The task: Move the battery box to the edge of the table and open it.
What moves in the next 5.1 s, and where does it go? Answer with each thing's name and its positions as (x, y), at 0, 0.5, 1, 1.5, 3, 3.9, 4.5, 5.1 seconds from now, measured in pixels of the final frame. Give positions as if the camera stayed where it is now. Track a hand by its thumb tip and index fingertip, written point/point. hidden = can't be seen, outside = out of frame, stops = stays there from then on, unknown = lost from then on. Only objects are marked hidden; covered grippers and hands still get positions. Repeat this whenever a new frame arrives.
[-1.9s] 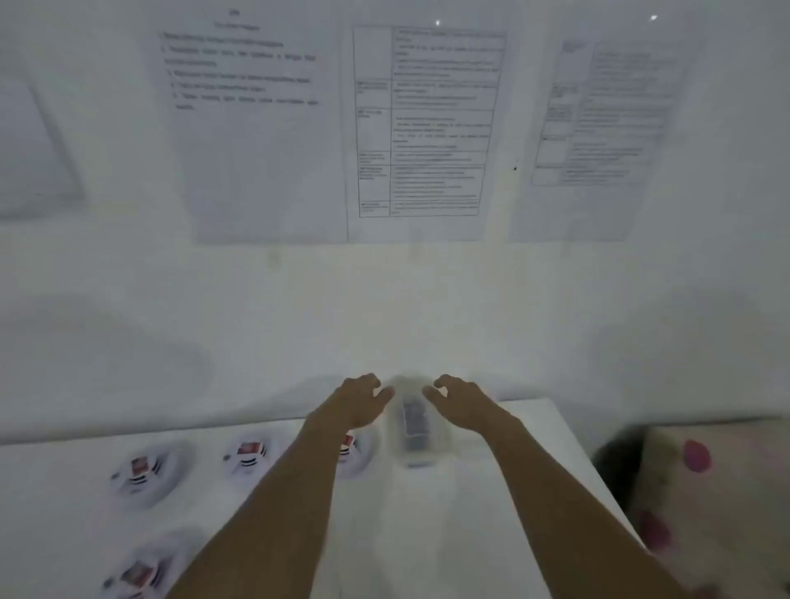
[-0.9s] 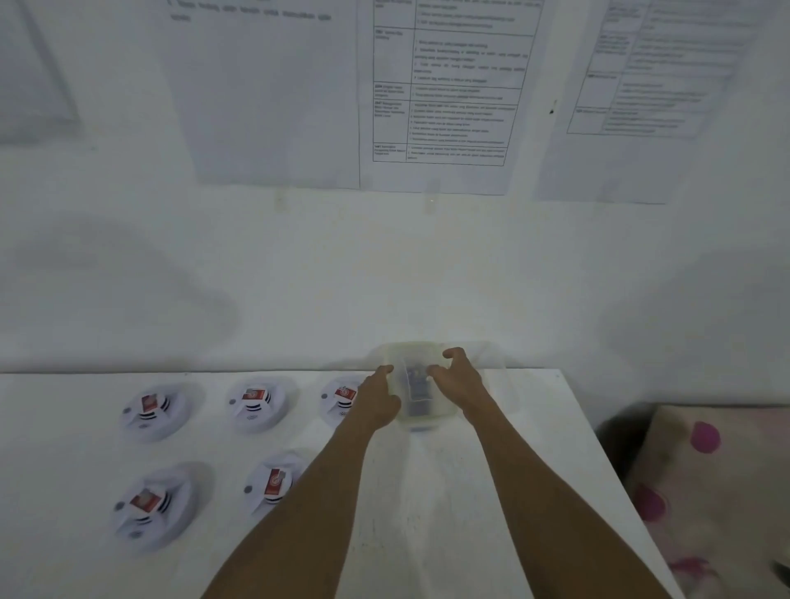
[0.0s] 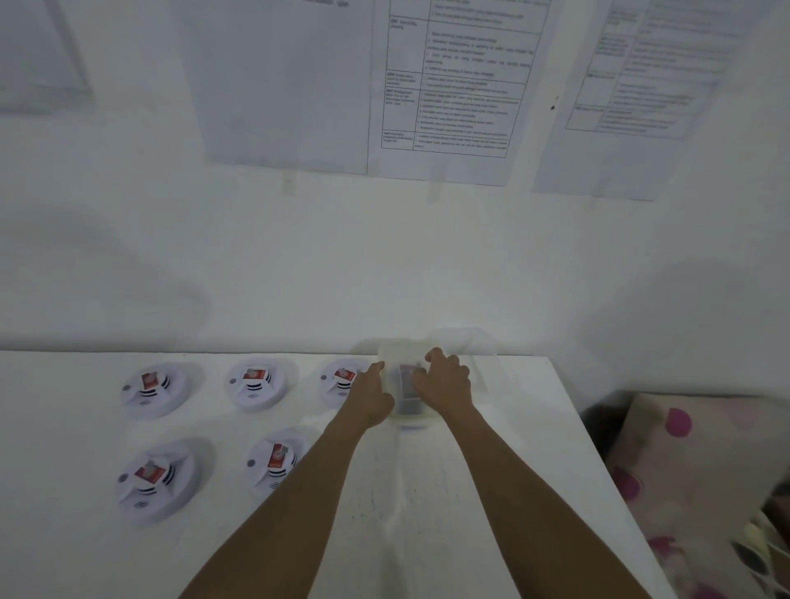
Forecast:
clear plastic battery box: (407, 390) (396, 430) (363, 497) (289, 581) outside stops
clear lid with green rim: (407, 379) (396, 422) (363, 488) (290, 572) (266, 597) stops
left hand: (385, 399)/(381, 365) (364, 424)/(376, 389) (321, 457)/(362, 439) (265, 506)/(303, 507) (190, 598)/(216, 574) (203, 572)/(221, 523) outside/(229, 588) outside/(229, 597)
right hand: (420, 368)/(430, 360) (419, 400)/(429, 378) (402, 462)/(421, 471) (336, 553)/(342, 547) (330, 576)/outside (303, 588)/(308, 585) (306, 593)/outside (302, 592)/(307, 593)

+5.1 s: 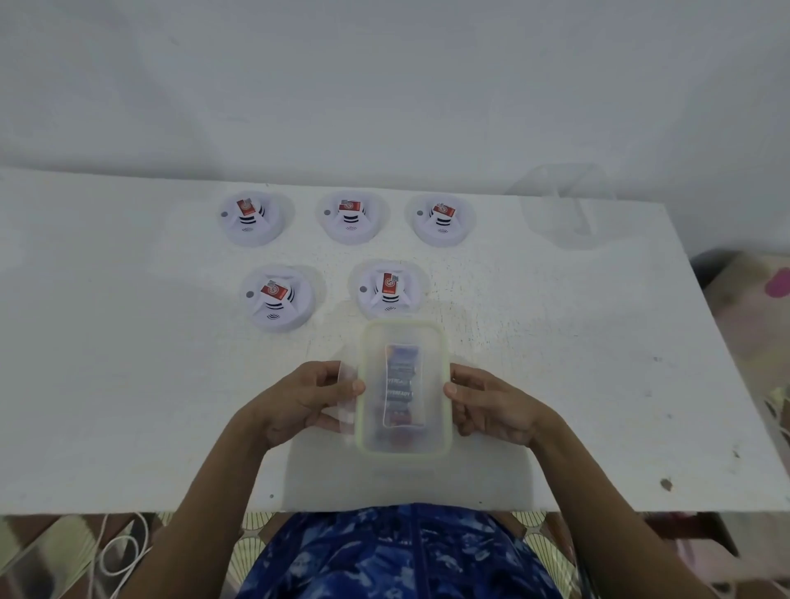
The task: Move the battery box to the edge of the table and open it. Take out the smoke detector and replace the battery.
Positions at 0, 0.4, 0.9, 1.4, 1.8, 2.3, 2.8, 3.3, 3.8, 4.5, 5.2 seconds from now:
clear plastic battery box: (402, 393) (404, 393) (399, 404) (399, 404) (399, 404) (408, 391) (503, 284) (529, 224) (520, 213) stops
clear lid with green rim: (402, 388) (404, 388) (420, 342) (417, 351) (424, 349) (475, 358) (646, 273) (696, 216) (648, 228) (641, 231) (641, 231)
left hand: (368, 390)/(368, 388) (368, 389)/(366, 381) (342, 338)/(350, 340) (345, 337)/(368, 338) (339, 346)/(340, 334) (385, 373)/(390, 360) (476, 272)/(459, 257) (501, 215)/(490, 223) (497, 204)/(483, 204) (514, 194)/(499, 183) (401, 258)/(404, 249)
right hand: (439, 388)/(429, 392) (442, 389)/(445, 389) (497, 334)/(482, 337) (461, 352)/(466, 316) (461, 355)/(470, 313) (517, 358)/(522, 317) (690, 282)/(693, 251) (736, 223)/(735, 201) (682, 230)/(687, 221) (690, 226)/(699, 208) (519, 246)/(510, 233)

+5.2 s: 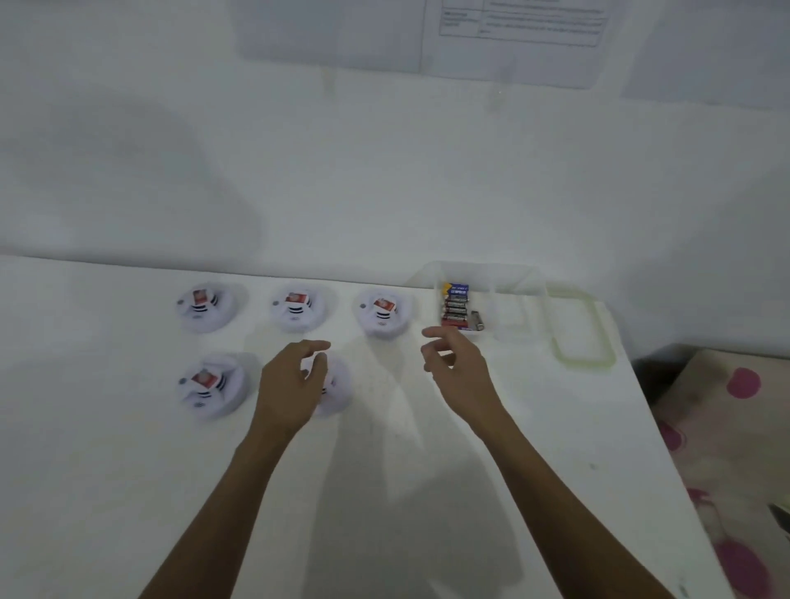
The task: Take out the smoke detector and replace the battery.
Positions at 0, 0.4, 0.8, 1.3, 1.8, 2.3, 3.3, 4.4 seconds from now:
white round smoke detector: (325, 383) (325, 383) (317, 387) (287, 395) (276, 399) (271, 398) (251, 397) (247, 416)
white plastic mounting plate: hidden hidden hidden (315, 394) (310, 395) (295, 398) (324, 371) (332, 447)
blue and yellow AA battery: hidden hidden hidden hidden hidden hidden (243, 370) (240, 389)
blue and yellow AA battery: hidden hidden hidden hidden hidden hidden (243, 384) (239, 401)
left hand: (318, 353)/(325, 344) (298, 381)/(295, 358) (300, 378)/(293, 354) (253, 360)/(297, 366) (240, 367)/(282, 359) (232, 373)/(278, 366) (218, 369)/(252, 363) (209, 389)/(264, 376)
right hand: (430, 346)/(422, 334) (347, 385)/(347, 369) (341, 389)/(340, 375) (297, 394)/(302, 380) (234, 399)/(303, 361) (217, 402)/(283, 356) (272, 384)/(291, 368) (298, 406)/(303, 405)

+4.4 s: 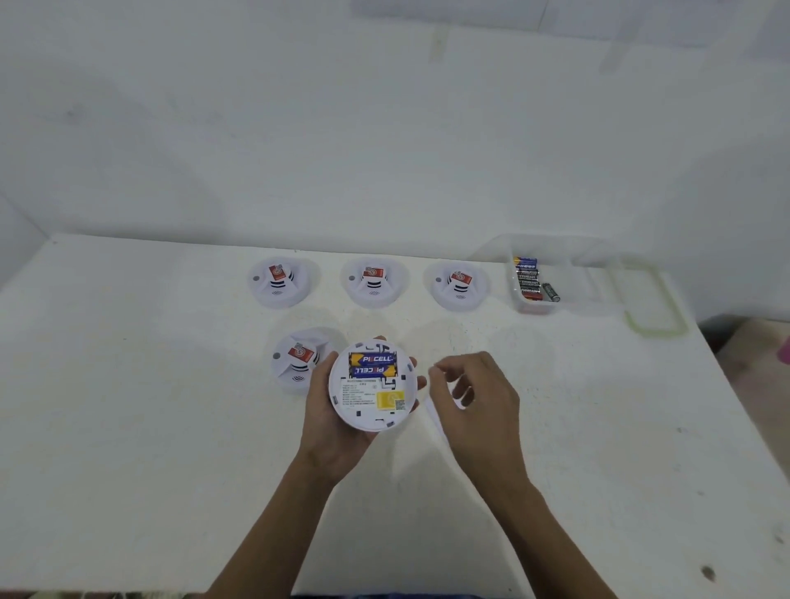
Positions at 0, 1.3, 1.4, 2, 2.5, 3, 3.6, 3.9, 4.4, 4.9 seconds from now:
white round smoke detector: (373, 385) (383, 381) (386, 384) (382, 389) (387, 396) (390, 392) (419, 383) (456, 373) (525, 359) (546, 360)
white plastic mounting plate: (436, 416) (455, 413) stops
blue and yellow AA battery: (373, 358) (386, 353) (400, 351) hidden hidden hidden (486, 353) (576, 318) (609, 292) (591, 294)
blue and yellow AA battery: (373, 371) (379, 367) (381, 369) (378, 359) (390, 368) (402, 358) (474, 326) (562, 290) (608, 287) (590, 292)
left hand: (351, 358)/(387, 346) (351, 352)/(396, 338) (353, 355)/(396, 341) (345, 355)/(389, 351) (356, 358)/(397, 360) (357, 356)/(400, 356) (396, 355)/(436, 349) (436, 345)/(480, 342) (503, 333)/(536, 325) (538, 336)/(550, 329)
right hand: (432, 374)/(437, 373) (396, 348)/(414, 349) (401, 344)/(416, 345) (386, 363)/(375, 351) (384, 368)/(370, 365) (387, 362)/(395, 351) (473, 330)/(455, 334) (553, 302)/(543, 297) (602, 280)/(590, 275) (595, 259)/(589, 259)

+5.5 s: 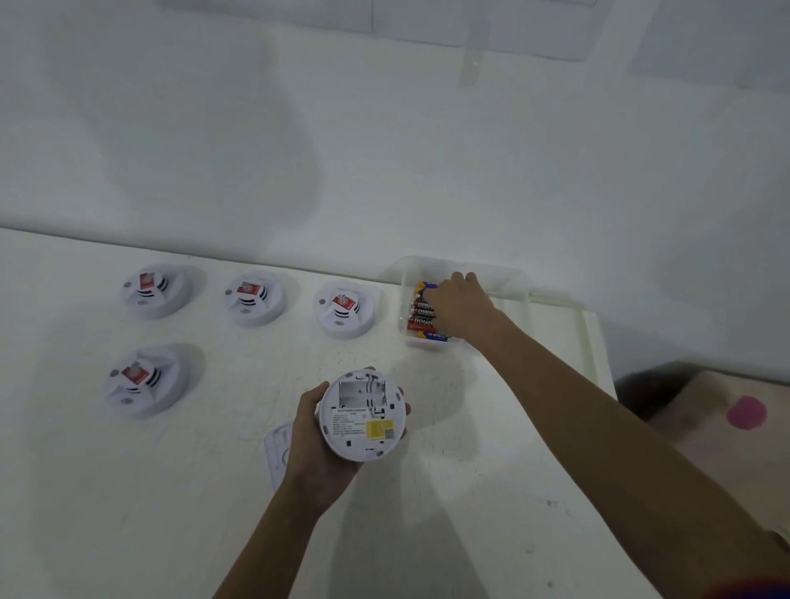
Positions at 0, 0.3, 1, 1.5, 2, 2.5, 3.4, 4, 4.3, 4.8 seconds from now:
white round smoke detector: (362, 415) (359, 414) (352, 418) (355, 418) (350, 420) (347, 423) (324, 416) (229, 418) (207, 419) (193, 413)
black AA battery: hidden hidden hidden hidden hidden (418, 313) (423, 287) (233, 372) (210, 382) (193, 384)
black AA battery: hidden hidden hidden hidden hidden hidden (445, 294) (272, 391) hidden hidden
left hand: (339, 387)/(381, 377) (337, 385)/(377, 376) (335, 393)/(371, 379) (339, 396)/(376, 380) (336, 397)/(371, 382) (333, 398)/(368, 383) (306, 389)/(349, 377) (203, 378)/(247, 378) (181, 378)/(221, 379) (174, 369)/(208, 375)
right hand: (446, 311)/(441, 303) (447, 311)/(438, 306) (433, 308)/(430, 293) (434, 293)/(433, 302) (430, 312)/(412, 315) (430, 317)/(415, 318) (417, 295)/(419, 282) (237, 380)/(231, 369) (202, 390)/(195, 367) (187, 391)/(182, 373)

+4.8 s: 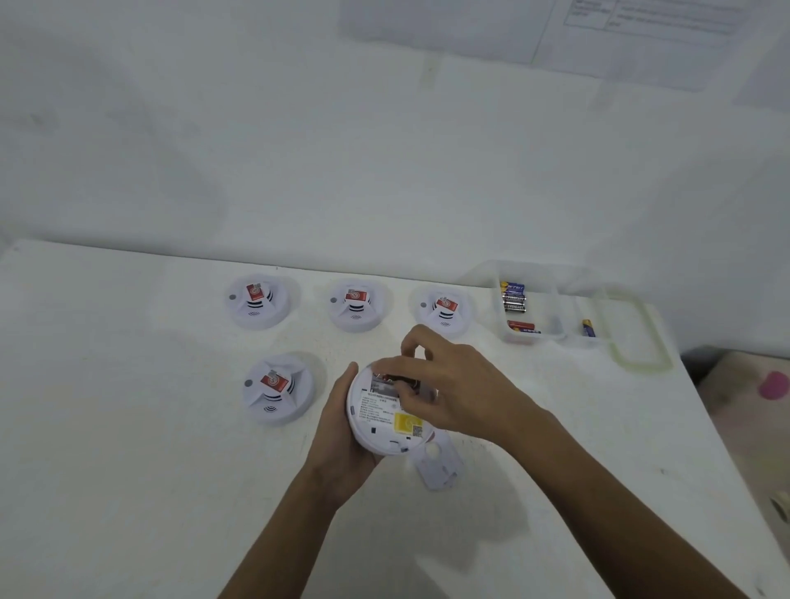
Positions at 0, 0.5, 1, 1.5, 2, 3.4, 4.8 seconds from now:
white round smoke detector: (388, 409) (383, 403) (378, 398) (379, 396) (379, 395) (369, 400) (381, 409)
white plastic mounting plate: (437, 461) (437, 461) (437, 461) (437, 461) hidden (433, 444) (393, 405)
black AA battery: (393, 380) (381, 373) (374, 368) (376, 366) (382, 364) (370, 371) hidden
black AA battery: hidden hidden (400, 358) (402, 368) (383, 377) (370, 383) hidden
left hand: (353, 370)/(404, 372) (352, 369)/(395, 366) (353, 364)/(392, 356) (350, 372)/(392, 364) (317, 389)/(349, 360) (352, 368)/(393, 361) (349, 382)/(392, 380)
right hand: (392, 387)/(376, 372) (397, 378)/(371, 358) (395, 369)/(399, 349) (408, 373)/(421, 364) (405, 386)/(414, 371) (418, 434)/(442, 416) (355, 419)/(392, 385)

